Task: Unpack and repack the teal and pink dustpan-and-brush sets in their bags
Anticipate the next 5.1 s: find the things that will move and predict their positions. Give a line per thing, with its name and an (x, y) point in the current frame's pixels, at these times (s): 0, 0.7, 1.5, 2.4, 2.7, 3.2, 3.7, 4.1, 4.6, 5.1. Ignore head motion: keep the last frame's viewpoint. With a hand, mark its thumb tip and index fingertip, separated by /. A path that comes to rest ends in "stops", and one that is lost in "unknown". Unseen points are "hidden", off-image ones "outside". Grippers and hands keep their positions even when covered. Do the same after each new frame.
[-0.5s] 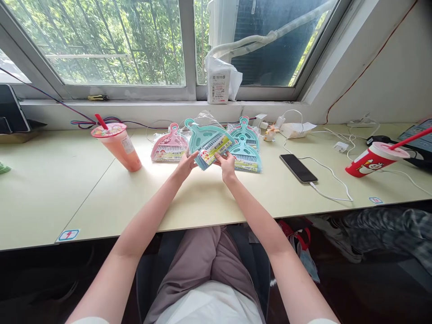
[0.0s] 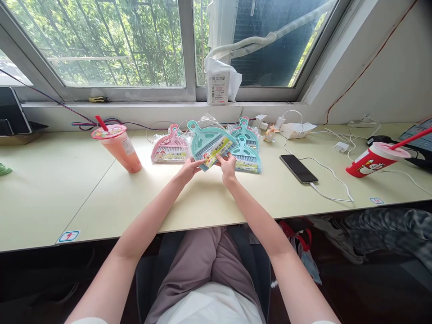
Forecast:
bagged teal dustpan-and-brush set: (211, 145) (214, 144) (217, 145) (216, 144) (212, 145) (214, 143) (206, 145) (199, 147) (198, 152) (201, 150)
left hand: (206, 161)/(205, 153) (207, 161)/(205, 152) (211, 163)/(207, 154) (217, 172)/(220, 164) (203, 154)/(204, 147) (212, 158)/(210, 154) (205, 157)/(201, 151) (189, 155)/(191, 150) (190, 157)/(193, 156) (193, 160)/(195, 157)
right hand: (215, 152)/(219, 148) (227, 150)/(224, 152) (232, 149)/(225, 152) (219, 151)/(223, 151) (215, 153)/(220, 152) (217, 153)/(221, 152) (217, 149)/(217, 153) (224, 151)/(220, 140) (215, 153)/(214, 156) (216, 153)/(217, 147)

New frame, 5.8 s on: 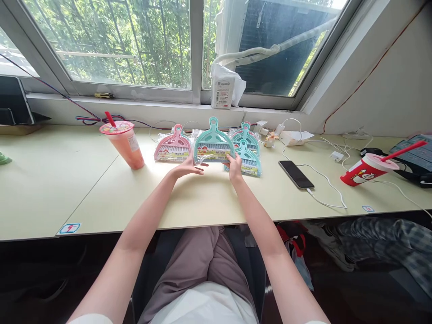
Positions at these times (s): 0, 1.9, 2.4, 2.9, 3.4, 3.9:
bagged teal dustpan-and-brush set: (214, 146) (242, 155) (242, 141) (244, 136) (245, 137) (248, 137)
bagged teal dustpan-and-brush set: (248, 161) (242, 163) (241, 147) (242, 142) (245, 141) (246, 141)
left hand: (203, 172)/(204, 147) (232, 166)/(230, 161) (232, 150)/(227, 143) (235, 145)/(230, 135) (240, 141)/(237, 138) (240, 146)/(235, 134)
right hand: (227, 154)/(229, 151) (252, 170)/(255, 163) (252, 153)/(257, 145) (251, 149)/(259, 141) (250, 145)/(252, 137) (252, 149)/(255, 137)

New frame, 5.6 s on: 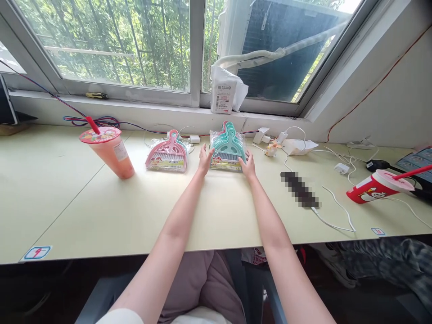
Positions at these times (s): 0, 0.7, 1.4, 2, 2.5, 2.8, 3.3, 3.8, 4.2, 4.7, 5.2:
bagged teal dustpan-and-brush set: (227, 150) (227, 150) (228, 151) (227, 149) (226, 149) (227, 149) (227, 149) (226, 152) (226, 152) (225, 170) (224, 150)
pink dustpan: (167, 154) (167, 154) (167, 154) (167, 154) (167, 154) (167, 154) (167, 154) (167, 154) (167, 154) (172, 159) (172, 162)
clear plastic bag: (167, 156) (167, 156) (167, 156) (167, 156) (167, 156) (167, 156) (167, 156) (167, 156) (167, 156) (172, 160) (172, 163)
colorful paper label card: (166, 164) (166, 164) (166, 164) (166, 164) (166, 164) (166, 164) (166, 164) (166, 164) (166, 164) (173, 168) (174, 172)
left hand: (214, 150)/(206, 143) (216, 162)/(217, 165) (214, 159)/(212, 158) (214, 157)/(211, 155) (211, 157)/(209, 154) (213, 157)/(211, 154) (210, 158)/(210, 154) (205, 156)/(199, 147) (157, 161)/(146, 156) (155, 160)/(149, 162) (156, 161)/(151, 161)
right hand: (239, 158)/(246, 150) (232, 167)/(233, 169) (238, 162)/(245, 155) (236, 162)/(242, 158) (240, 161)/(241, 158) (241, 161)/(241, 158) (242, 162)/(241, 158) (238, 158)/(246, 150) (190, 191)/(182, 184) (205, 177)/(204, 165) (212, 154)/(215, 142)

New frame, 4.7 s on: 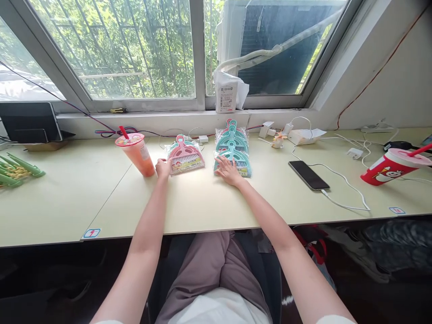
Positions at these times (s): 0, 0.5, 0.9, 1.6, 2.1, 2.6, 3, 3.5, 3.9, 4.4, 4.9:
bagged teal dustpan-and-brush set: (233, 162) (231, 144) (232, 144) (232, 147) (234, 146) (233, 148) (235, 154) (237, 174) stops
pink dustpan: (185, 157) (186, 159) (190, 159) (194, 150) (208, 159) (204, 157) (203, 154) (200, 151) (205, 148) (218, 146) (223, 141)
pink brush with white bristles: (185, 155) (185, 157) (189, 157) (192, 148) (207, 157) (203, 155) (201, 152) (198, 151) (204, 147) (217, 145) (222, 140)
clear plastic bag: (185, 157) (185, 159) (189, 159) (193, 150) (207, 159) (203, 157) (200, 155) (197, 153) (198, 146) (168, 140) (176, 155)
colorful paper label card: (187, 165) (188, 167) (192, 166) (199, 158) (210, 167) (207, 165) (207, 162) (204, 159) (212, 157) (230, 154) (232, 151)
left hand: (171, 159)/(166, 160) (172, 159)/(168, 159) (177, 158)/(174, 159) (179, 152)/(181, 150) (193, 157)/(193, 158) (189, 155)/(189, 157) (189, 155)/(190, 154) (182, 151)/(183, 151) (190, 153)/(188, 150) (160, 158)/(162, 154) (183, 151)/(176, 144)
right hand: (215, 169)/(214, 159) (220, 150)/(222, 139) (221, 148)/(222, 139) (225, 147)/(228, 136) (229, 148)/(231, 140) (236, 146)/(237, 140) (222, 155)/(219, 147) (207, 167)/(209, 170) (212, 156)/(213, 159) (226, 151)/(229, 151) (228, 149)/(230, 150)

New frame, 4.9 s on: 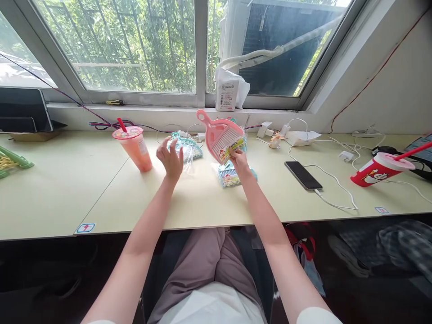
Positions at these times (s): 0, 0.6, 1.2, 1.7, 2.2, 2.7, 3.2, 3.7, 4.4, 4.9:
bagged teal dustpan-and-brush set: (234, 174) (234, 174) (234, 174) (234, 174) (234, 174) (234, 174) (236, 168) (236, 169) (236, 169) (242, 169)
pink dustpan: (223, 139) (197, 148) (212, 150) (216, 155) (192, 140) (195, 178) (192, 174) stops
pink brush with white bristles: (222, 138) (196, 148) (207, 151) (213, 157) (253, 172) (283, 184) (287, 183) stops
colorful paper label card: (232, 149) (264, 154) (256, 163) stops
left hand: (183, 147)/(176, 140) (183, 148)/(187, 148) (198, 154)/(201, 154) (205, 159)/(206, 154) (180, 142)/(181, 150) (194, 159)/(194, 157) (231, 186)/(235, 186) (229, 183)/(230, 184) (226, 181)/(228, 177) (223, 174)/(225, 169)
right hand: (228, 148)/(230, 148) (263, 152)/(264, 153) (204, 160)/(203, 157) (209, 155)/(212, 153) unknown

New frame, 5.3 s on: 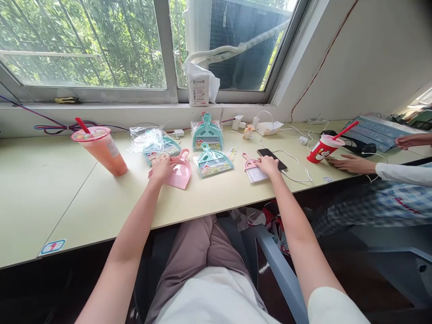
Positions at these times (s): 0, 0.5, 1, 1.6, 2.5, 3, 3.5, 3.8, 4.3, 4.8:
pink dustpan: (175, 172) (177, 172) (180, 166) (191, 166) (192, 173) (195, 174) (196, 175) (196, 174) (193, 169) (192, 169)
pink brush with white bristles: (254, 168) (246, 174) (181, 161) (190, 163) (192, 169) (194, 170) (196, 172) (196, 171) (191, 165) (190, 166)
left hand: (176, 163)/(173, 161) (167, 161)/(167, 160) (175, 153)/(178, 153) (187, 157)/(188, 157) (190, 159)/(189, 162) (193, 161)/(193, 162) (194, 170)/(198, 164) (195, 169)/(198, 163) (191, 164)/(190, 160) (190, 167)/(190, 160)
right hand: (257, 163)/(258, 161) (245, 163)/(245, 163) (187, 150)/(188, 149) (189, 150)/(192, 143) (185, 156)/(188, 158) (190, 153)/(190, 153) (194, 156)/(194, 155) (194, 155)/(194, 152) (192, 155)/(190, 156) unknown

